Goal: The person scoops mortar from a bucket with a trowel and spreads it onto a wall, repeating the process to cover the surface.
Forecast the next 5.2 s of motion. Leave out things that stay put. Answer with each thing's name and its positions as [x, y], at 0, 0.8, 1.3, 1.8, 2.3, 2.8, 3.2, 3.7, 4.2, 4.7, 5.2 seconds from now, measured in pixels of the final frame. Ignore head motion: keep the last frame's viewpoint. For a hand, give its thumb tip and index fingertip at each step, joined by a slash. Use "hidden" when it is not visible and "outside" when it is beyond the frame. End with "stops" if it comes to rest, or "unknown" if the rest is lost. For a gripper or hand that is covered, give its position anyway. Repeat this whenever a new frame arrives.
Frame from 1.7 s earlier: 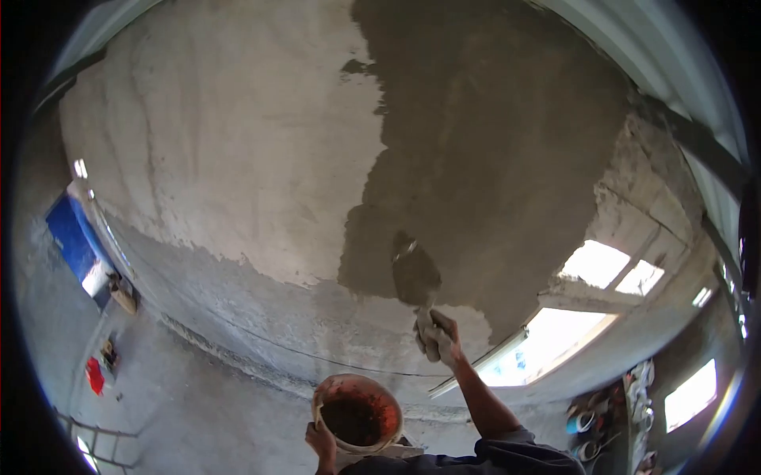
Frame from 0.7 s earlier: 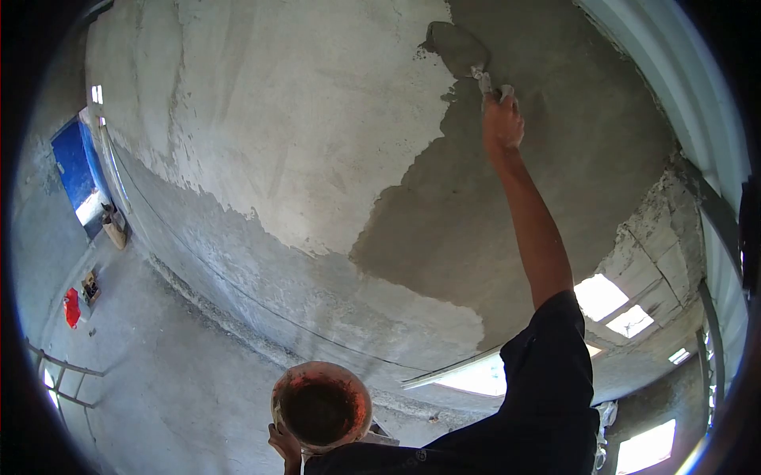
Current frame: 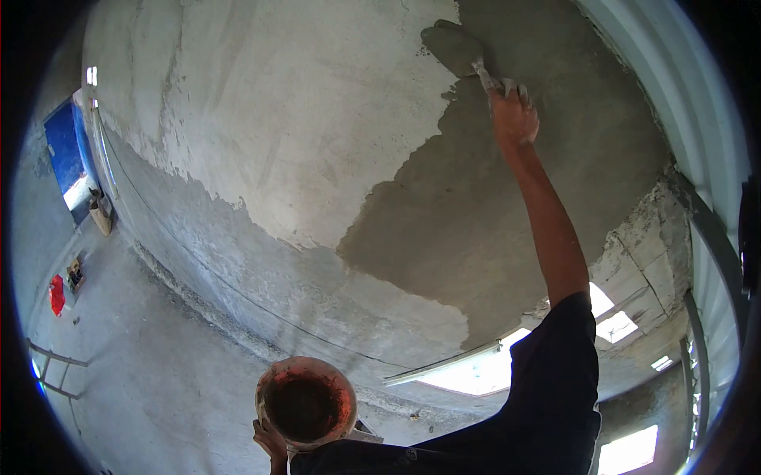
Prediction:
pointed masonry trowel: [468, 59] [502, 86] [463, 54] [485, 54] [478, 79] [466, 120] [484, 104] [483, 32] [511, 59] [460, 68] [493, 51]
right hand: [502, 103]/[493, 83] [526, 120]/[530, 103] [487, 89]/[491, 74] [511, 93]/[514, 80] [503, 122]/[507, 107] [495, 153]/[495, 140] [514, 143]/[511, 127] [514, 71]/[510, 60] [529, 96]/[536, 84] [489, 92]/[491, 77] [518, 86]/[520, 75]

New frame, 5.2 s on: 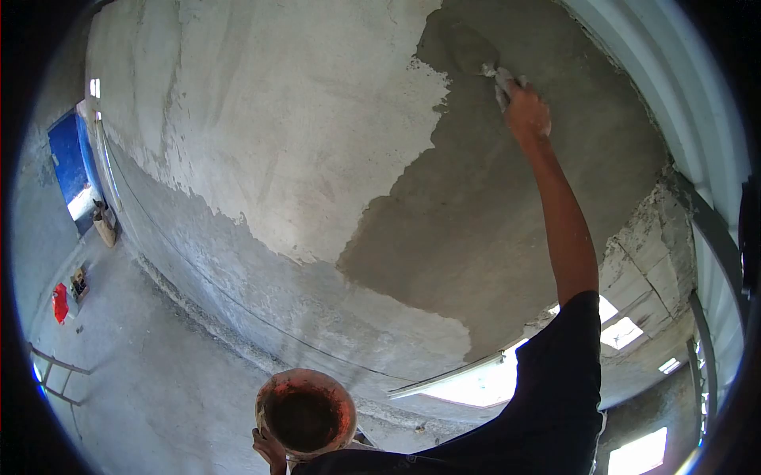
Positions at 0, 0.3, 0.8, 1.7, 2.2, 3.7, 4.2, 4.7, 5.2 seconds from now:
orange mortar bucket: [306, 413] [306, 414] [306, 413] [306, 414] [305, 414] [306, 414] [312, 409] [355, 413] [357, 414]
pointed masonry trowel: [482, 61] [444, 128] [478, 123] [469, 141] [503, 150] [482, 127] [424, 357] [393, 428] [384, 425]
left hand: [263, 429]/[262, 432] [263, 430]/[263, 434] [262, 429]/[263, 433] [263, 430]/[262, 431] [263, 429]/[262, 432] [261, 427]/[260, 430] [269, 411]/[266, 417] [348, 394]/[344, 385] [343, 393]/[337, 385]
right hand: [508, 94]/[509, 84] [479, 148]/[476, 139] [502, 166]/[498, 152] [495, 177]/[494, 165] [522, 191]/[522, 178] [501, 165]/[502, 155] [435, 372]/[440, 370] [401, 451]/[409, 445] [396, 443]/[397, 445]

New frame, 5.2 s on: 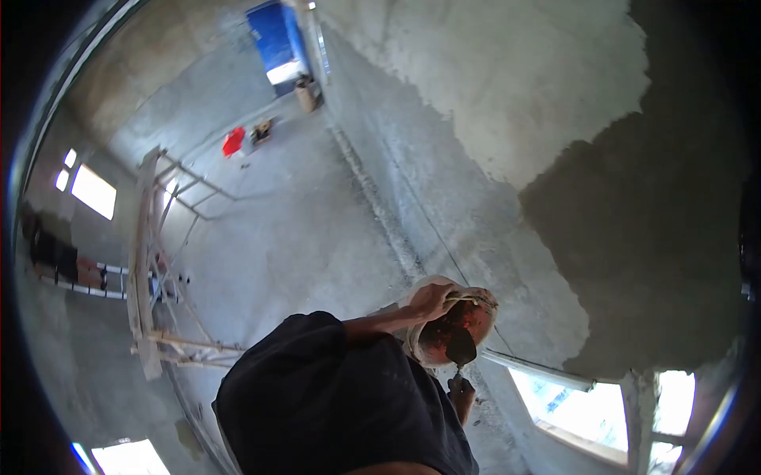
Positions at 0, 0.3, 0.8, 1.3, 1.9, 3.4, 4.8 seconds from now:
orange mortar bucket: [451, 324] [443, 323] [471, 321] [494, 331] [530, 338] [440, 304] [412, 298]
pointed masonry trowel: [460, 356] [462, 347] [474, 342] [476, 329] [480, 329] [618, 226] [666, 79]
left hand: [455, 297]/[456, 288] [451, 300]/[451, 291] [471, 287]/[464, 280] [506, 296]/[498, 288] [539, 317]/[530, 307] [407, 284]/[404, 289] [364, 291]/[364, 295]
right hand: [454, 378]/[453, 381] [454, 374]/[460, 374] [472, 368]/[474, 368] [480, 362]/[480, 353] [472, 360]/[481, 348] [597, 266]/[602, 252] [677, 128]/[687, 120]

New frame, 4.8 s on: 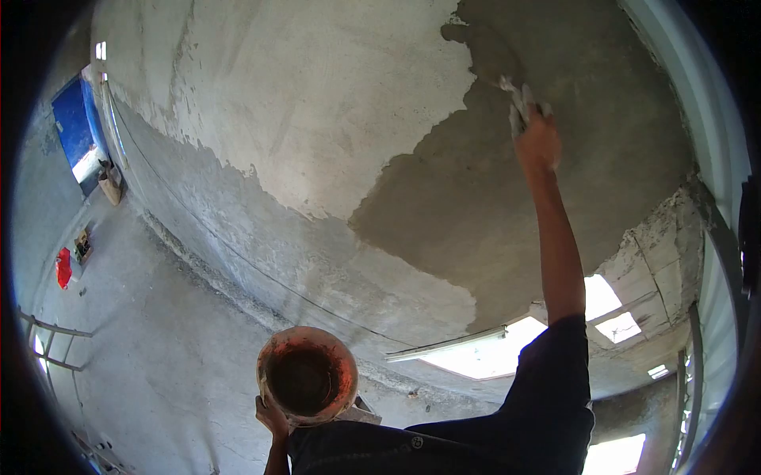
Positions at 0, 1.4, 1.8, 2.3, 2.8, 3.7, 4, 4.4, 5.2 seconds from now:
orange mortar bucket: [308, 375] [307, 376] [306, 375] [307, 376] [306, 377] [306, 376] [306, 376] [306, 375] [354, 371]
pointed masonry trowel: [501, 70] [485, 41] [489, 73] [472, 101] [490, 90] [456, 115] [485, 76] [518, 126] [400, 393]
left hand: [265, 396]/[268, 398] [264, 396]/[267, 399] [265, 396]/[267, 399] [264, 397]/[266, 399] [264, 398]/[265, 400] [263, 395]/[267, 399] [263, 395]/[265, 399] [263, 394]/[266, 397] [338, 348]/[327, 346]
right hand: [516, 115]/[527, 103] [513, 74]/[518, 61] [517, 109]/[523, 96] [506, 133]/[506, 119] [509, 138]/[510, 125] [481, 153]/[480, 139] [503, 122]/[502, 110] [529, 172]/[531, 160] [412, 415]/[405, 409]

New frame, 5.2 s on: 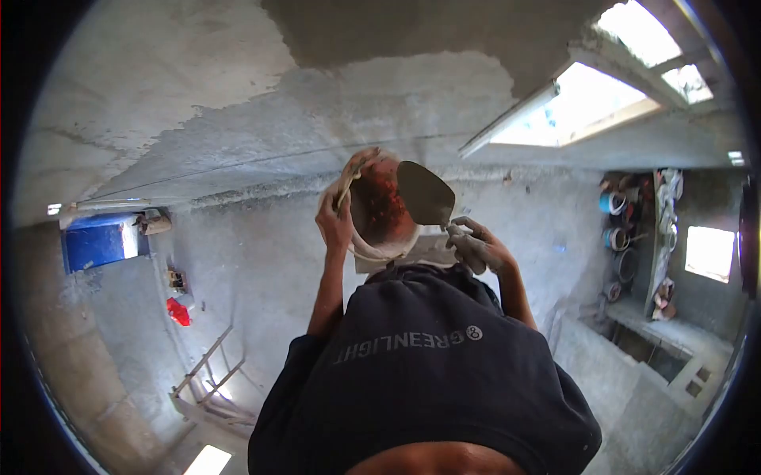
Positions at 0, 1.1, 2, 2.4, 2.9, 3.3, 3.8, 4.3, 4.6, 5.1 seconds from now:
orange mortar bucket: [379, 207] [420, 191] [428, 167] [423, 153] [420, 144] [394, 153] [354, 216] [344, 225] stops
pointed masonry trowel: [436, 211] [390, 188] [378, 172] [354, 161] [380, 170] [443, 164] outside outside hidden outside
left hand: [347, 194]/[339, 197] [373, 180]/[355, 181] [312, 154]/[282, 181] [293, 136]/[275, 150] [296, 126]/[291, 143] [311, 160]/[314, 172] [321, 242]/[329, 245] [313, 265]/[321, 266] stops
right hand: [459, 236]/[452, 228] [419, 214]/[416, 212] [407, 211]/[400, 191] [384, 211]/[387, 197] [410, 220]/[410, 197] [460, 213]/[470, 195] outside outside unknown

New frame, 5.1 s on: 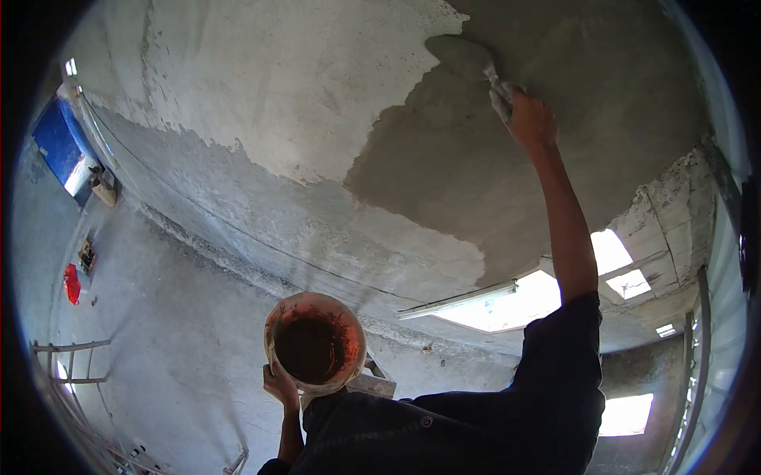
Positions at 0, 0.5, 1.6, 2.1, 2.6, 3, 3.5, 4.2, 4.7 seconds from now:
orange mortar bucket: [315, 342] [326, 342] [324, 341] [324, 342] [322, 342] [322, 343] [324, 342] [358, 343] [381, 333]
pointed masonry trowel: [479, 67] [503, 62] [479, 70] [473, 87] [482, 122] [447, 113] [462, 93] [426, 333] [389, 362]
left hand: [273, 362]/[276, 366] [282, 358]/[285, 363] [282, 355]/[286, 363] [281, 356]/[285, 363] [282, 357]/[283, 362] [280, 357]/[282, 364] [280, 355]/[283, 363] [331, 333]/[324, 333] [360, 308]/[348, 307]
right hand: [500, 101]/[510, 92] [524, 92]/[532, 82] [494, 102]/[502, 98] [482, 119]/[492, 116] [486, 149]/[496, 148] [455, 144]/[463, 140] [472, 125]/[482, 129] [440, 356]/[439, 353] [399, 379]/[404, 374]

